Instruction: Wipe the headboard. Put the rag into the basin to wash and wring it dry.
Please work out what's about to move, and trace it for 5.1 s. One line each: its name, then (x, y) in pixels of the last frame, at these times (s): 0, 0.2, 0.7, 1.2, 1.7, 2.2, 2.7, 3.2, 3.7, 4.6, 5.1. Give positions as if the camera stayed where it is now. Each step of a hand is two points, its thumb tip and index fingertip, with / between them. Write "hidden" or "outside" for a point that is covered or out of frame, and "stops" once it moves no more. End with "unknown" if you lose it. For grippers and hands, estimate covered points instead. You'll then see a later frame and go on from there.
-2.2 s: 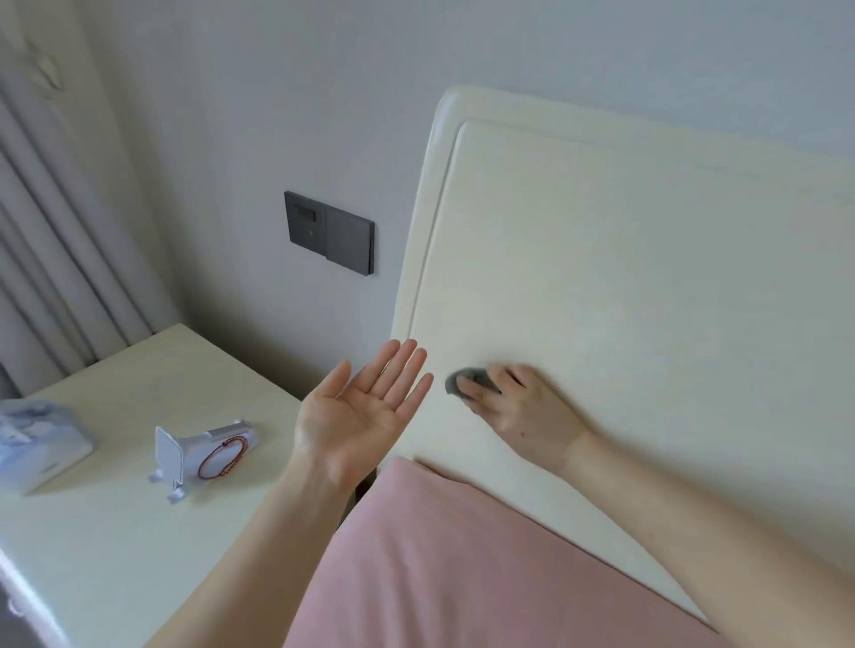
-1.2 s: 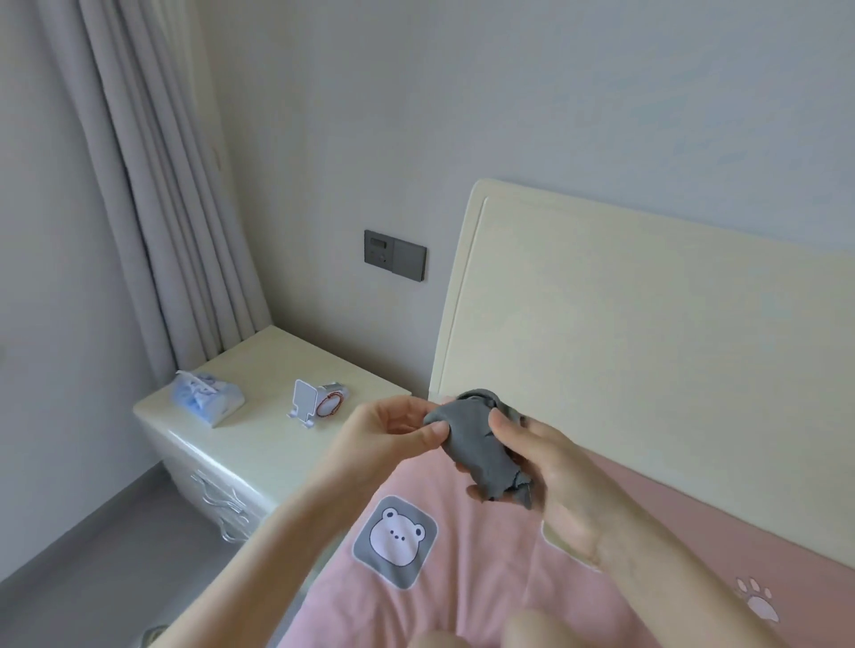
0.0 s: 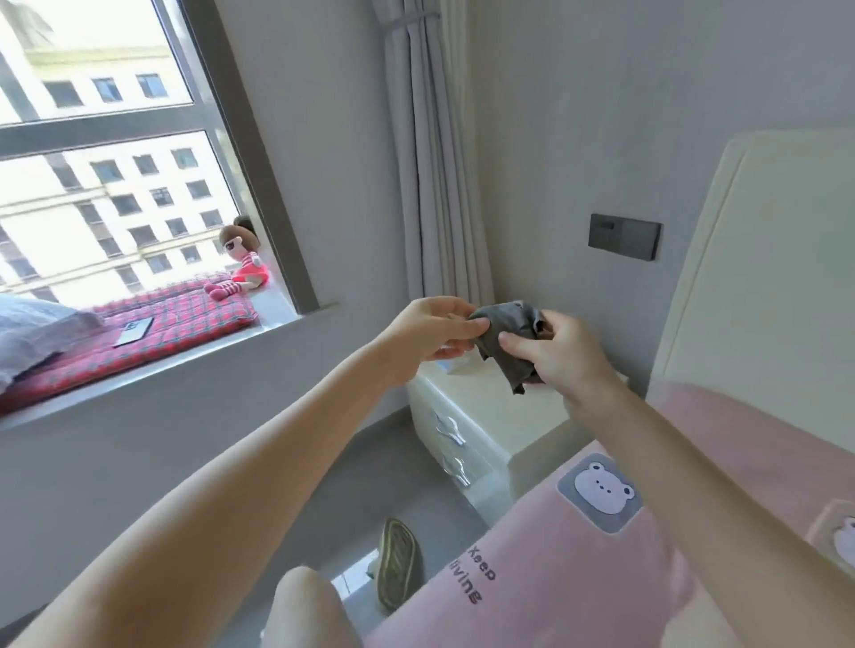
gray rag: (509, 338) (380, 343) (231, 317) (134, 427) (166, 397) outside outside hidden hidden hidden hidden
left hand: (487, 325)/(486, 325) (360, 329)/(355, 327) (203, 306)/(204, 307) (103, 408)/(102, 413) (148, 398)/(147, 392) outside outside unknown
right hand: (498, 337)/(501, 322) (369, 342)/(370, 328) (210, 315)/(217, 303) (129, 406)/(133, 421) (168, 388)/(165, 399) outside outside outside unknown

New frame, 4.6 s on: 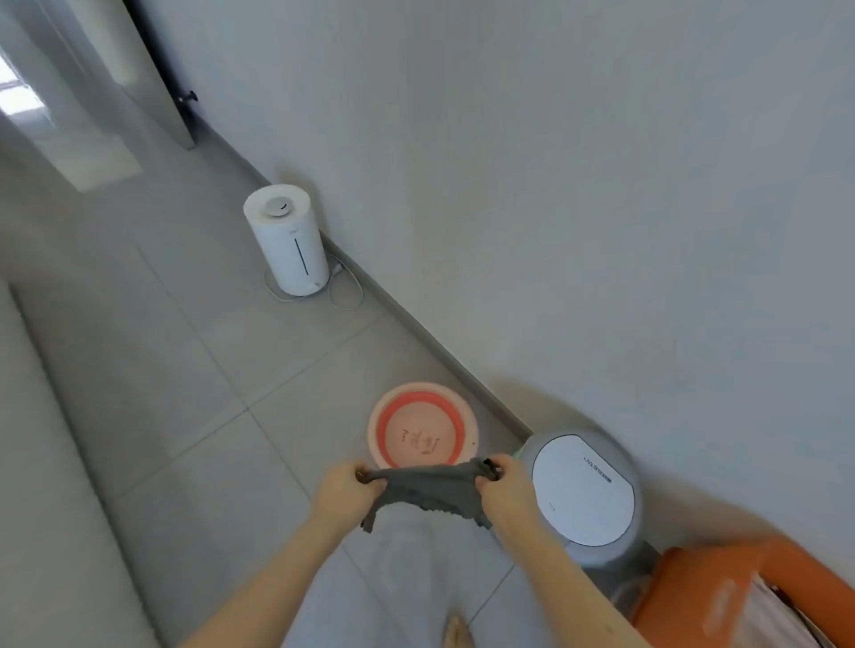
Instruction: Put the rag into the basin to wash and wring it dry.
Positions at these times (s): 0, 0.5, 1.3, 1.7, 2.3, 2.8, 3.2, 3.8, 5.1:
gray rag: (427, 488) (417, 416) (406, 432) (407, 432) (405, 443) (410, 428) (408, 432) (428, 433) (428, 433)
left hand: (379, 482)/(376, 493) (396, 429)/(396, 420) (403, 416)/(404, 422) (410, 428)/(417, 423) (404, 423)/(407, 427) (409, 429)/(417, 426) (403, 423)/(406, 423) (426, 428)/(423, 437) (404, 424)/(410, 424)
right hand: (485, 475)/(476, 463) (448, 430)/(443, 424) (409, 429)/(404, 428) (415, 413)/(407, 432) (409, 431)/(402, 432) (411, 426)/(400, 437) (413, 454)/(420, 432) (424, 416)/(417, 417) (426, 423)/(422, 419)

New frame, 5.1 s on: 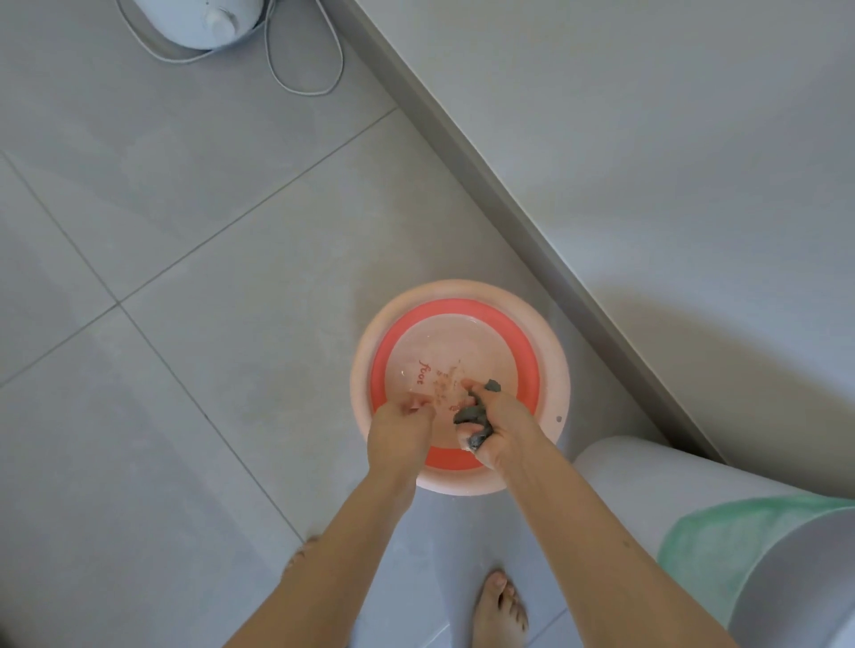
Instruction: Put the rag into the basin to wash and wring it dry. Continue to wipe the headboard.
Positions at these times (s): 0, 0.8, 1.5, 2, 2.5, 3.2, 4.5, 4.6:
gray rag: (477, 415) (488, 415) (491, 418) (499, 427) (487, 420) (469, 380) hidden hidden
left hand: (426, 405)/(440, 401) (441, 397)/(443, 397) (478, 398)/(479, 394) (428, 388)/(424, 381) (413, 385)/(417, 376) (427, 384)/(426, 377) unknown
right hand: (472, 389)/(467, 385) (486, 393)/(498, 393) (468, 386)/(456, 383) (485, 401)/(486, 376) (500, 363)/(492, 392) (494, 339)/(456, 345) unknown

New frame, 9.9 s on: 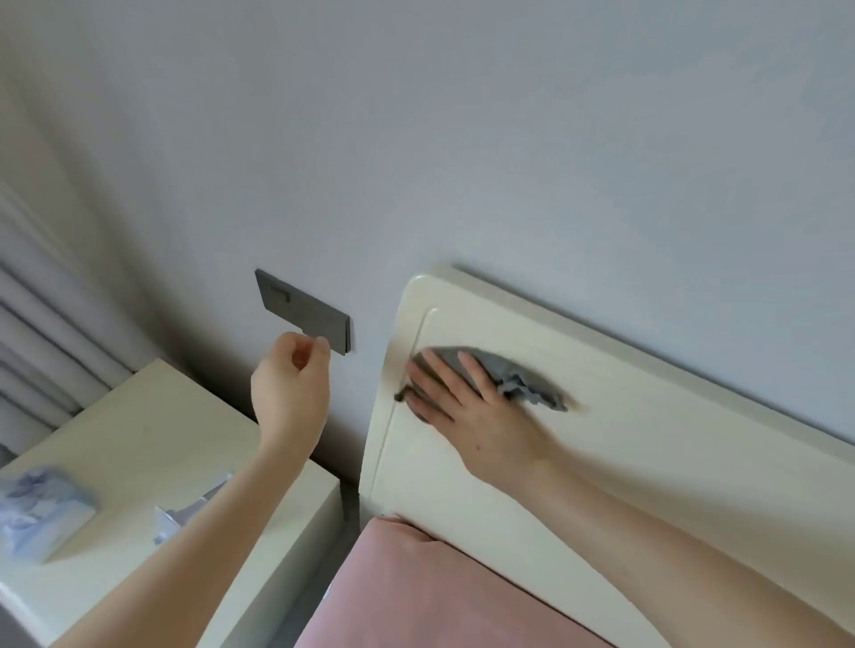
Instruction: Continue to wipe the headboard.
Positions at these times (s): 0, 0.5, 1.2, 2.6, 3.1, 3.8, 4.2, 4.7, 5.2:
gray rag: (484, 377) (449, 308) (521, 378) (622, 339) (507, 359) (636, 404) (564, 537) (597, 467) (736, 532)
left hand: (314, 338)/(323, 353) (305, 371)/(313, 379) (299, 461)/(307, 470) (402, 417)/(405, 431) (427, 388)/(432, 397) (488, 403)/(511, 362) (489, 398)/(512, 362) (485, 399)/(510, 358) (483, 404)/(508, 364)
right hand: (454, 420)/(417, 384) (396, 347)/(373, 312) (488, 386)/(485, 339) (584, 341)/(604, 279) (471, 380)/(463, 339) (577, 389)/(618, 343) (549, 559)/(529, 523) (550, 473)/(554, 433) (697, 537)/(695, 495)

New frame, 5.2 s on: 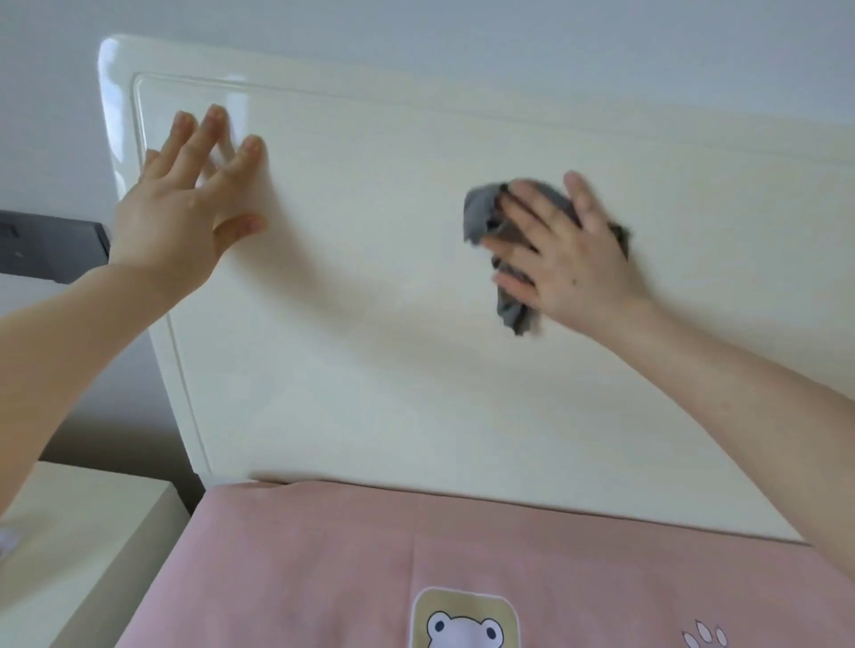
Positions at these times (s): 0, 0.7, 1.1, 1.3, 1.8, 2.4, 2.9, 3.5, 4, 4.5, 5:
gray rag: (524, 240) (645, 401) (792, 415) (825, 343) (769, 216) (612, 374) (557, 446) (691, 197) (709, 187) outside outside
left hand: (254, 218)/(250, 141) (445, 349)/(451, 292) (511, 332)/(523, 291) (516, 256)/(528, 216) (516, 203)/(550, 147) (515, 202)/(553, 147) (520, 201)/(556, 149) (517, 196)/(553, 146) (516, 199)/(550, 150) (597, 215)/(612, 186) (809, 249)/outside
right hand: (501, 268)/(482, 226) (652, 432)/(662, 337) (812, 390)/(779, 343) (848, 329)/outside (725, 213)/(749, 168) (594, 389)/(573, 354) (541, 459)/(514, 429) (623, 194)/(648, 146) (646, 179)/(687, 132) outside outside

